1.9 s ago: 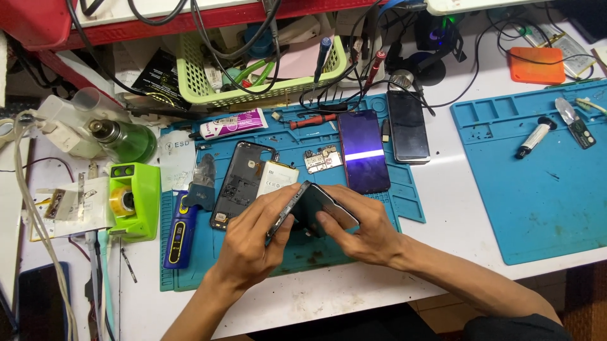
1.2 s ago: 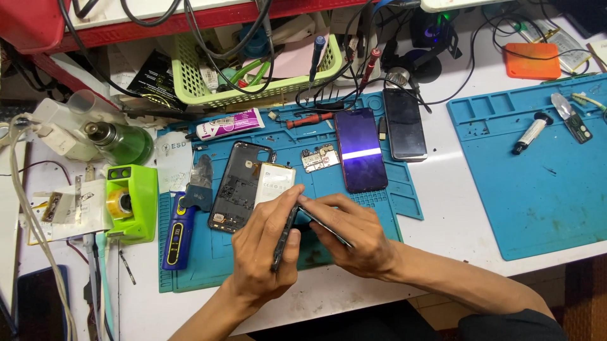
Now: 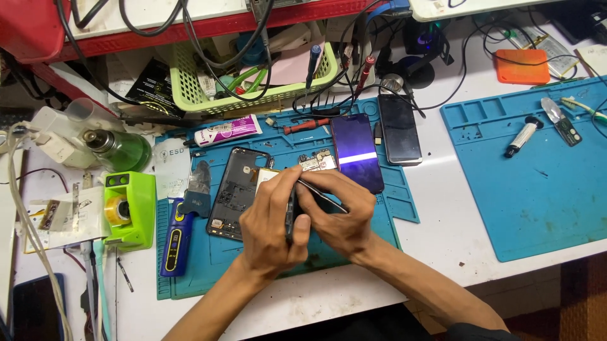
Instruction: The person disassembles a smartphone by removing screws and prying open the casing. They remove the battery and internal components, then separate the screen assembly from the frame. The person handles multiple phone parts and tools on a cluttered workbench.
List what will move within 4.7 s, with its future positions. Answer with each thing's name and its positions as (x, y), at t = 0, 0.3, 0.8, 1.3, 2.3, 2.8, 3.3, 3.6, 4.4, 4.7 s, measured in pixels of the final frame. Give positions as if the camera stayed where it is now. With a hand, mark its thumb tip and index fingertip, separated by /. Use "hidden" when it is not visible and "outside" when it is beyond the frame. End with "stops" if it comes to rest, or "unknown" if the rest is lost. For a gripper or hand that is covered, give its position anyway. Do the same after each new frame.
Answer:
phone frame with gray metal plate: (290, 213) (311, 199) (308, 206) (299, 202) (224, 210) (225, 212) (197, 197) (214, 185) (204, 189) (203, 188)
phone screen panel with orange flex cable: (322, 197) (336, 188) (336, 189) (334, 194) (348, 193) (371, 194) (392, 171) (383, 167) (348, 163) (375, 154)
left hand: (303, 217)/(301, 169) (320, 200)/(313, 158) (320, 207)/(307, 165) (305, 206)/(300, 166) (161, 223)/(175, 176) (143, 233)/(164, 183) (131, 206)/(138, 165) (150, 171)/(165, 140) (149, 179)/(161, 147) (151, 181)/(162, 146)
right hand: (295, 181)/(296, 176) (314, 174)/(311, 168) (315, 173)/(314, 165) (316, 216)/(303, 155) (333, 210)/(321, 168) (387, 201)/(354, 169) (417, 164)/(362, 136) (437, 132)/(358, 125) (357, 157)/(353, 134) (368, 143)/(375, 118)

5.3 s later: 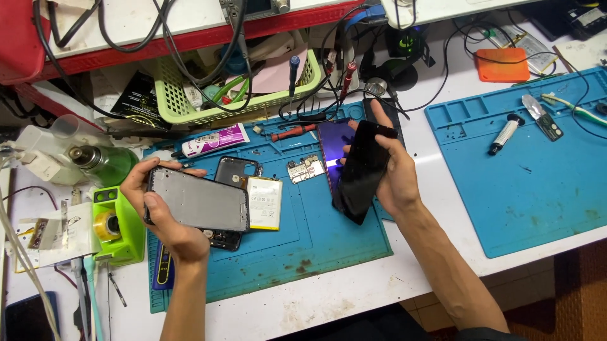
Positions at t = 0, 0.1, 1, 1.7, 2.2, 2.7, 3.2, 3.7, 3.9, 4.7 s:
phone frame with gray metal plate: (198, 200) (200, 199) (195, 204) (256, 225) (284, 222) (291, 224) (296, 220) (293, 212) (282, 208) (269, 200)
phone screen panel with orange flex cable: (363, 171) (364, 177) (339, 164) stops
left hand: (145, 197)/(155, 163) (147, 197)/(155, 161) (136, 197)/(148, 167) (222, 178)/(258, 165) (269, 179)/(272, 158) (274, 194)/(279, 174) (279, 195)/(283, 175) (265, 196)/(262, 173) (253, 194)/(251, 170) (236, 186)/(233, 159)
right hand: (376, 139)/(374, 103) (387, 127)/(368, 109) (337, 128)/(331, 117) (321, 203)/(313, 206) (285, 227)/(287, 240) (291, 231)/(292, 239) (294, 228)/(294, 230) (295, 221)/(294, 220) (293, 238)/(285, 229) (298, 253)/(270, 220)

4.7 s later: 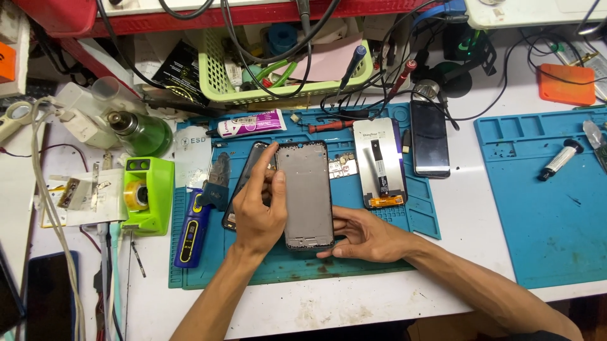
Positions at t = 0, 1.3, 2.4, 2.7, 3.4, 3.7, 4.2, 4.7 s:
phone frame with gray metal plate: (305, 195) (318, 201) (352, 190) (352, 188) (358, 181) (360, 180) (363, 178) (364, 178)
blue electric glue remover tool: (193, 230) (189, 228) (257, 237) (250, 247) (243, 243) (240, 241) (237, 239) (235, 238)
left hand: (274, 175)/(274, 147) (202, 227)/(184, 194) (262, 227)/(279, 236) (264, 252)/(267, 244) (254, 250)/(253, 225) (255, 247)/(255, 239) (251, 244)/(250, 232) (250, 244)/(248, 226)
right hand: (328, 255)/(302, 216) (329, 256)/(320, 221) (333, 223)/(324, 193) (334, 221)/(327, 191) (344, 206)/(331, 189) stops

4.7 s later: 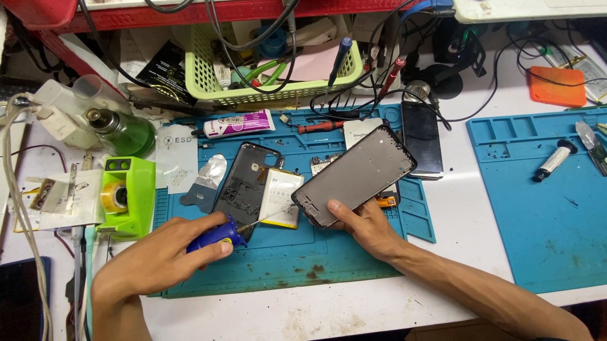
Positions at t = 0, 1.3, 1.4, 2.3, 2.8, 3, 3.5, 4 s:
phone frame with gray metal plate: (354, 176) (363, 179) (366, 183) (366, 180) (364, 179) (361, 179) (348, 183) (345, 189)
blue electric glue remover tool: (214, 239) (224, 237) (225, 237) (226, 237) (223, 235) (224, 237) (224, 245) (227, 247)
left hand: (232, 245)/(232, 227) (237, 245)/(237, 222) (237, 247)/(237, 222) (238, 244)/(239, 223) (235, 243)/(237, 226) (237, 243)/(239, 236) (236, 252)/(238, 233) (237, 257)/(240, 231)
right hand: (332, 204)/(322, 188) (335, 207)/(331, 193) (336, 208)/(339, 224) (338, 208)/(334, 204) (338, 207)/(336, 196) (338, 209)/(333, 188) (341, 212)/(329, 188) (340, 221)/(330, 192)

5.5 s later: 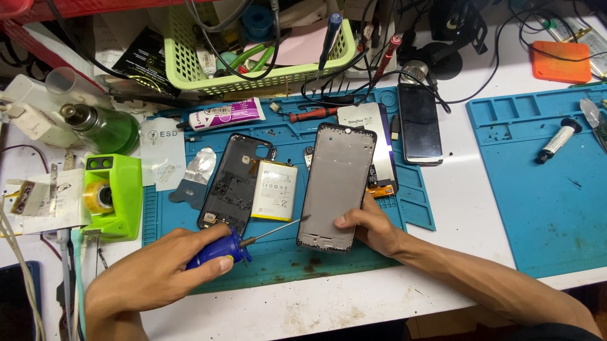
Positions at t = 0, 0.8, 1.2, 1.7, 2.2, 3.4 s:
phone frame with gray metal plate: (337, 187) (324, 209) (322, 210) (321, 207) (316, 204) (319, 237)
blue electric glue remover tool: (218, 250) (213, 246) (210, 244) (213, 241) (198, 220) (225, 274)
left hand: (231, 261)/(234, 239) (224, 256)/(229, 239) (221, 253)/(228, 227) (223, 251)/(224, 218) (208, 227)/(208, 234) (243, 290)/(240, 284)
right hand: (340, 222)/(326, 191) (336, 240)/(328, 228) (334, 242)/(338, 234) (336, 240)/(297, 204) (333, 239)/(314, 222) (328, 251)/(331, 256)

